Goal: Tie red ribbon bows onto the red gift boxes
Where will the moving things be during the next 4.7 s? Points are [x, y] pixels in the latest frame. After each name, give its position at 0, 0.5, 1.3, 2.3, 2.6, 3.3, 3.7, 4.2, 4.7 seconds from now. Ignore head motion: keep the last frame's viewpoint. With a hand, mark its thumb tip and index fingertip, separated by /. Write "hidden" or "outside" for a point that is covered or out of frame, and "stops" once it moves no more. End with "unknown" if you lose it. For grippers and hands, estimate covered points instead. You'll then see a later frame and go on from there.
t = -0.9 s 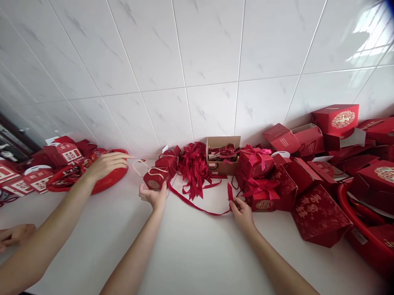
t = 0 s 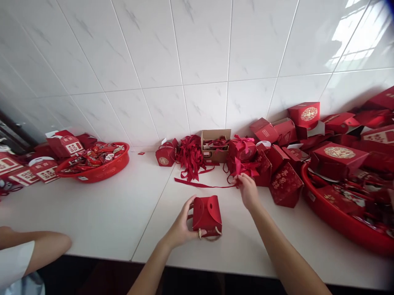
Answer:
red gift box with gold rope handles: [207, 216] [215, 219] [214, 219] [213, 220] [211, 219] [209, 223] [211, 225] [211, 220] [214, 219]
red satin ribbon: [211, 186] [252, 228] [239, 216] [232, 230] [235, 234] [223, 209] [220, 207] [200, 207] [223, 211]
left hand: [202, 229]/[194, 194] [211, 214]/[217, 203] [211, 214]/[217, 208] [206, 202]/[209, 204] [205, 205]/[205, 203] [191, 209]/[188, 206] [193, 209]/[190, 205] [168, 208]/[166, 211] [202, 208]/[201, 209]
right hand: [239, 174]/[238, 182] [244, 206]/[255, 226] [232, 207]/[242, 225] [216, 198]/[210, 192] [216, 196]/[215, 203] [205, 203]/[205, 213] [202, 207]/[201, 215] [237, 191]/[232, 193] [229, 217]/[227, 209]

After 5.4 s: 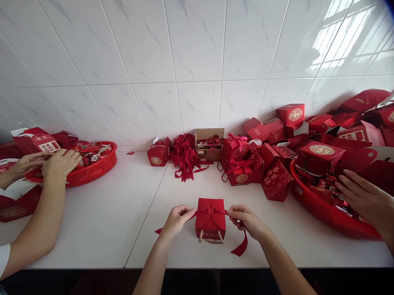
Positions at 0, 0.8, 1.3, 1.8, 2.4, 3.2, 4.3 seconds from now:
red satin ribbon: [212, 212] [215, 211] [215, 209] [214, 215] [214, 215] [213, 213] [214, 197]
left hand: [197, 207]/[188, 220] [198, 207]/[185, 217] [198, 208]/[186, 221] [191, 215]/[186, 224] [189, 234]/[189, 237] [183, 227]/[182, 218] [189, 170]/[189, 167]

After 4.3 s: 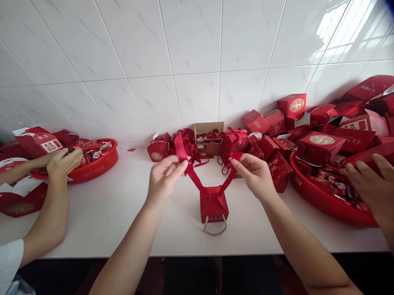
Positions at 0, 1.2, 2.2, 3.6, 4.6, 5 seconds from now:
red satin ribbon: [212, 188] [211, 191] [208, 184] [211, 198] stops
left hand: [186, 162]/[187, 160] [200, 159]/[204, 157] [204, 179]/[204, 171] [198, 199]/[198, 194] [202, 203]/[189, 207] [212, 203]/[204, 189]
right hand: [234, 161]/[234, 168] [231, 150]/[230, 161] [218, 180]/[205, 183] [226, 213]/[220, 194] [225, 197]/[236, 205] [231, 192]/[232, 200]

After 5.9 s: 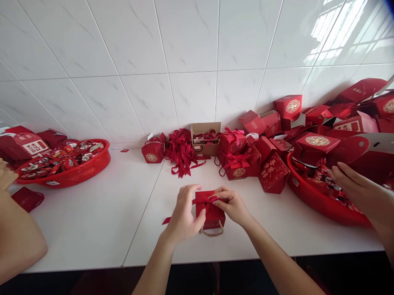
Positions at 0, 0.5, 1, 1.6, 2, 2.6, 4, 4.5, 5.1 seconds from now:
red gift box with gold rope handles: [211, 211] [210, 213] [210, 216] [211, 216] [212, 216] [213, 216] [211, 222] stops
red satin ribbon: [209, 201] [208, 200] [213, 193] [210, 198] [210, 198] [212, 203] [208, 211] [209, 214] [210, 214]
left hand: [202, 205]/[201, 188] [200, 199]/[193, 213] [216, 177]/[223, 189] [207, 202]/[208, 203] [204, 201]/[203, 203] [207, 202]/[208, 199] [206, 207]/[210, 207] [202, 204]/[205, 207] [204, 213]/[205, 212]
right hand: [212, 199]/[209, 201] [211, 198]/[208, 202] [208, 206]/[208, 211] [211, 197]/[213, 196] [211, 203]/[209, 204] [214, 200]/[210, 205] [219, 211]/[204, 215] [217, 219]/[203, 220] [216, 216]/[204, 222]

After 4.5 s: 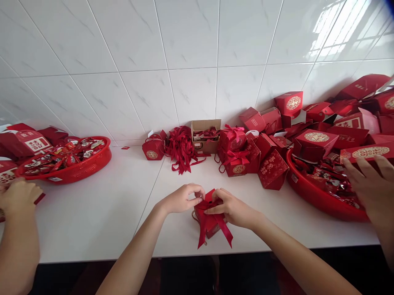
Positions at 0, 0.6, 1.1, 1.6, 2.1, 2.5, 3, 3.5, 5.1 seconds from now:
red gift box with gold rope handles: [211, 216] [211, 216] [211, 217] [212, 215] [214, 215] [214, 216] [214, 216] [213, 215] [252, 145]
red satin ribbon: [209, 209] [209, 209] [210, 210] [211, 208] [214, 207] [215, 208] [215, 207] [215, 207] [246, 137]
left hand: [201, 199]/[205, 202] [204, 207]/[205, 207] [209, 206]/[204, 207] [212, 201]/[208, 205] [213, 202]/[202, 206] [215, 208]/[206, 206] [214, 206]/[207, 209] [214, 204]/[203, 209] [182, 207]/[188, 204]
right hand: [217, 214]/[203, 215] [215, 210]/[203, 216] [216, 211]/[204, 218] [220, 205]/[211, 211] [220, 197]/[224, 193] [223, 197]/[229, 195] [223, 202]/[221, 198] [224, 196]/[228, 203] [239, 151]/[268, 135]

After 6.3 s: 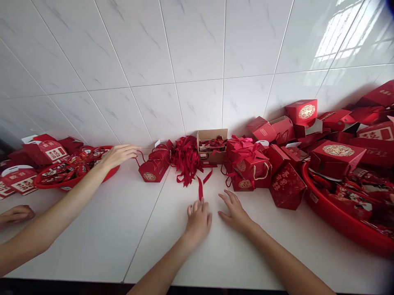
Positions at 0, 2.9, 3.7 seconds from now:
red satin ribbon: [201, 189] [236, 265] [242, 273]
left hand: [208, 214]/[209, 205] outside [196, 247]/[192, 261]
right hand: [222, 212]/[219, 196] [304, 199]/[277, 203] [239, 254]/[251, 268]

